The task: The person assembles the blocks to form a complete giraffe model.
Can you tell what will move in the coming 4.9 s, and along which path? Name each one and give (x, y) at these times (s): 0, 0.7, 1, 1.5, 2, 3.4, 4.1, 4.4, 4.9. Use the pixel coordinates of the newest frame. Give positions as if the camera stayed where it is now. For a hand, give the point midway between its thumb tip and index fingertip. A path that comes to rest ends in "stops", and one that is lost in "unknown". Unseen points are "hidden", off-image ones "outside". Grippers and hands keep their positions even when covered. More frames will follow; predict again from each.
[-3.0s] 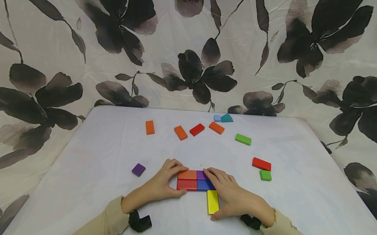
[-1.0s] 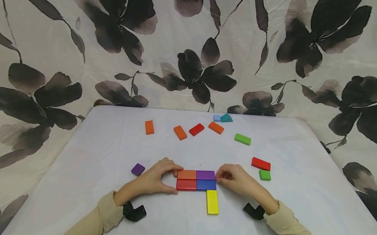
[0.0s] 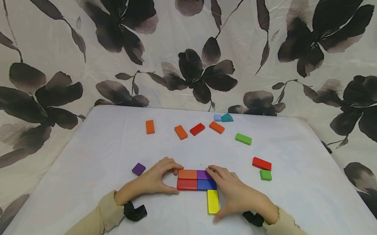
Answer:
orange rectangular block: (181, 133) (181, 133) (181, 133) (181, 133) (182, 132) (174, 209) (178, 207) (180, 206) (181, 203)
left hand: (177, 179) (175, 178) (165, 171) (175, 136) (177, 134) (172, 207) (177, 210) stops

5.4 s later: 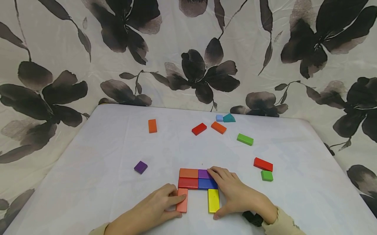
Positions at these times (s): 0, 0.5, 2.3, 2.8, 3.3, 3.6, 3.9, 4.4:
small purple square block: hidden hidden (140, 167) (151, 174) (168, 201) (176, 221) (181, 230) (179, 228)
left hand: (179, 205) (179, 204) (140, 169) (151, 175) (168, 203) (176, 221) (181, 230) (172, 227)

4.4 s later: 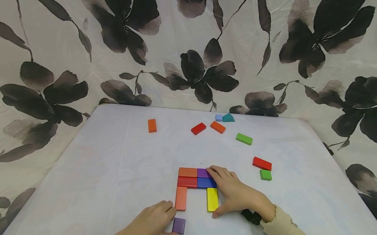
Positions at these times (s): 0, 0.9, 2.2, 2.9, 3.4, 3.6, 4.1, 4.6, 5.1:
small purple square block: (178, 226) (181, 222) (181, 217) stops
left hand: (171, 225) (176, 225) (172, 220) (172, 218) (178, 197) (180, 196) stops

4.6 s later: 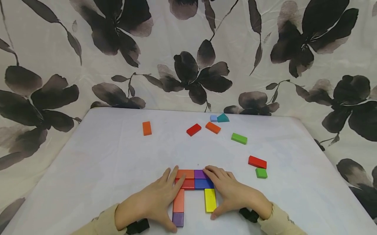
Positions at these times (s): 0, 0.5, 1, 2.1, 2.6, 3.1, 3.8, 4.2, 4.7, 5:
small green square block: (262, 173) (261, 173) (261, 173) (238, 179) (216, 208) (214, 224) (213, 225) (213, 221) stops
right hand: (199, 190) (228, 171) (253, 175) (232, 182) (208, 210) (203, 225) (205, 225) (204, 222) stops

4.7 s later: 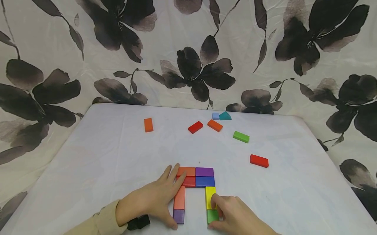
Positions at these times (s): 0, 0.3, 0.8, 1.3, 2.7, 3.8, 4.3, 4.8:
red rectangular block: (259, 161) (259, 161) (259, 161) (259, 161) (236, 162) (219, 169) stops
right hand: (203, 218) (203, 217) (202, 213) (231, 153) (225, 159) (211, 169) stops

